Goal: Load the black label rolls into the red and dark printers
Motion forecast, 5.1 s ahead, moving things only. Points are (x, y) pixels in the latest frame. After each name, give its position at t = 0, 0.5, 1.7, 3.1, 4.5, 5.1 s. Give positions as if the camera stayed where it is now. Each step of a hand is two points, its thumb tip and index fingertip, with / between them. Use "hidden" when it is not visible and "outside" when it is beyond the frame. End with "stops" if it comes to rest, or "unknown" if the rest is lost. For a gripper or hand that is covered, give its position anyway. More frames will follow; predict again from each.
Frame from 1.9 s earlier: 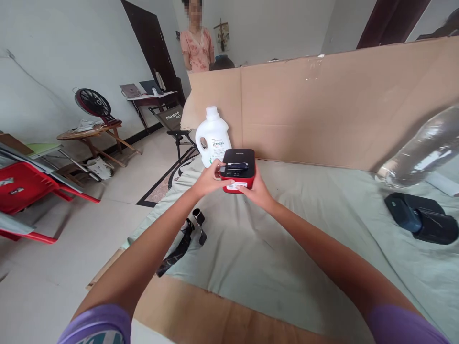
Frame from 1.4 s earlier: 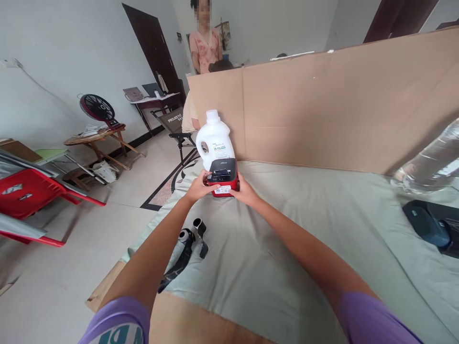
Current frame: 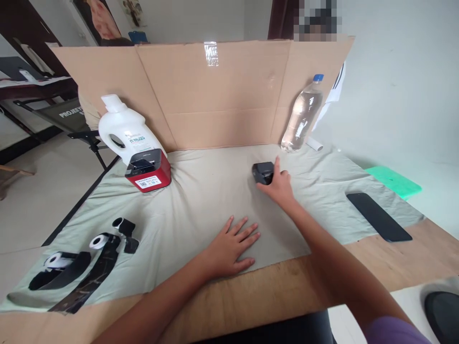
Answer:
small dark label printer: (264, 173) (234, 184) (236, 192) stops
black label roll with curled tail: hidden hidden hidden hidden (234, 185) (222, 175)
left hand: (254, 263)/(262, 235) (254, 265)/(263, 235) (227, 212)/(225, 185) (217, 203)/(226, 189) (235, 184)/(237, 183) (218, 178)/(220, 173)
right hand: (258, 184)/(277, 159) (225, 197)/(245, 169) (243, 195)/(245, 181) (241, 203)/(244, 186) (244, 199)/(243, 186) (256, 190)/(245, 187)

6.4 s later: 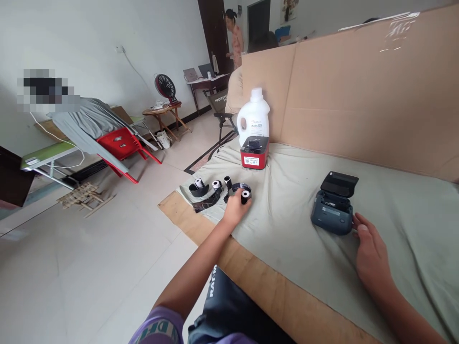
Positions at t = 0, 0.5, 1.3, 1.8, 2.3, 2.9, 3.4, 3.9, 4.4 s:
black label roll with short tail: (228, 183) (228, 183) (292, 197) (337, 200) (334, 204) (335, 211) hidden hidden hidden
left hand: (250, 199)/(248, 193) (228, 198)/(224, 187) (293, 190)/(292, 178) (327, 211)/(332, 203) (328, 217)/(335, 213) (330, 222)/(329, 220) (329, 220)/(329, 220) (322, 211)/(327, 199) (329, 217)/(328, 211)
right hand: (361, 223)/(353, 213) (361, 223)/(352, 214) (345, 212)/(339, 205) (341, 196)/(332, 189) (337, 200)/(330, 201) (349, 194)/(341, 189) (340, 205)/(338, 194) (339, 207)/(338, 195) (352, 212)/(355, 203)

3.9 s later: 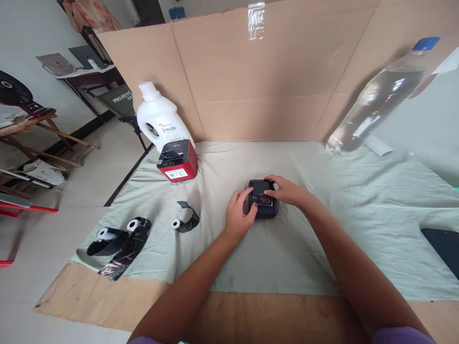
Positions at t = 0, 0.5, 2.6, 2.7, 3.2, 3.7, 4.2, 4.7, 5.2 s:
red and black label printer: (178, 161) (178, 161) (177, 161) (179, 160) (259, 186) (265, 199) stops
small dark label printer: (263, 199) (262, 200) (352, 173) stops
left hand: (253, 204)/(253, 190) (260, 206)/(258, 200) (164, 159)/(167, 159) (166, 158)/(168, 155) (246, 202)/(237, 178) (254, 215)/(243, 192) (254, 219)/(240, 193) (252, 221)/(248, 204) (251, 221)/(250, 209)
right hand: (265, 192)/(263, 180) (273, 194)/(274, 183) (172, 177)/(186, 149) (174, 175)/(190, 148) (257, 212)/(282, 177) (265, 226)/(289, 193) stops

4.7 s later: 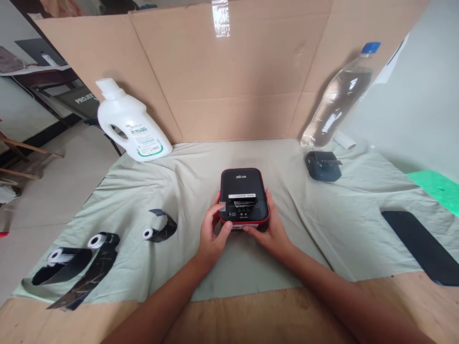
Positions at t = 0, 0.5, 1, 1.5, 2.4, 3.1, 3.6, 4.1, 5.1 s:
red and black label printer: (243, 199) (244, 198) (244, 199) (245, 200) (243, 207) (239, 207) (237, 206) (239, 192) (237, 196)
black label roll with curled tail: (157, 230) (157, 230) (157, 230) (157, 230) (157, 230) (157, 230) (157, 230) (157, 230) (149, 235)
black label roll with narrow tail: hidden hidden hidden hidden (242, 201) hidden hidden (87, 231) (127, 223)
right hand: (244, 227)/(267, 189) (245, 226)/(265, 190) (245, 227)/(265, 191) (245, 224)/(265, 189) (246, 224)/(264, 184) (245, 195)/(240, 192) unknown

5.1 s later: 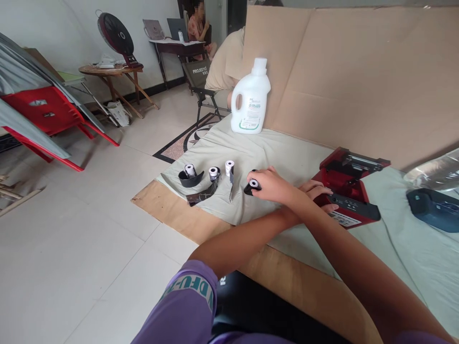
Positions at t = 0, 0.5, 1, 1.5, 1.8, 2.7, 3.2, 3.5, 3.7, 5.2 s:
red and black label printer: (348, 191) (348, 195) (346, 192) (346, 193) (345, 198) (344, 199) (339, 198) (342, 198) (341, 198) (250, 138)
black label roll with curled tail: (253, 186) (394, 164) (345, 199) (351, 197) hidden hidden hidden hidden hidden hidden
left hand: (334, 208)/(333, 195) (336, 208)/(334, 194) (332, 217)/(350, 212) (328, 212)/(349, 210) (327, 213)/(349, 212) (331, 214)/(341, 193) (333, 216)/(343, 189) (331, 214)/(344, 203) (330, 214)/(342, 207) (242, 143)/(245, 137)
right hand: (254, 190)/(249, 187) (398, 167)/(372, 154) (346, 195)/(332, 189) (394, 157)/(382, 166) (371, 194)/(366, 179) (377, 199)/(370, 182) (367, 201)/(370, 183) (370, 202)/(369, 184) (371, 200)/(368, 185) (257, 151)/(265, 135)

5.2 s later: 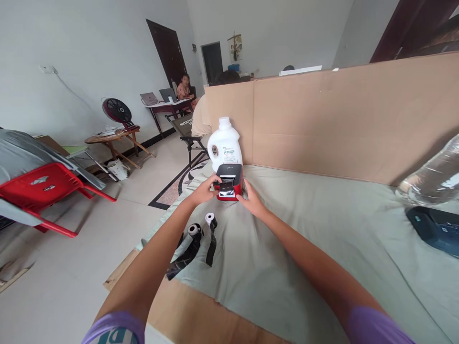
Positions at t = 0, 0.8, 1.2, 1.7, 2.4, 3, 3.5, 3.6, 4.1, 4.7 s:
small dark label printer: (436, 229) (444, 228) (376, 224) (326, 236) (321, 234) stops
left hand: (218, 192)/(221, 185) (328, 267)/(330, 251) (326, 266)/(324, 236) (300, 245)/(310, 227) (297, 244)/(303, 224) (297, 240)/(305, 227) stops
right hand: (236, 196)/(241, 178) (422, 234)/outside (358, 235)/(419, 219) (310, 242)/(352, 230) (306, 245)/(338, 229) (307, 244)/(339, 229) (306, 244)/(338, 229) stops

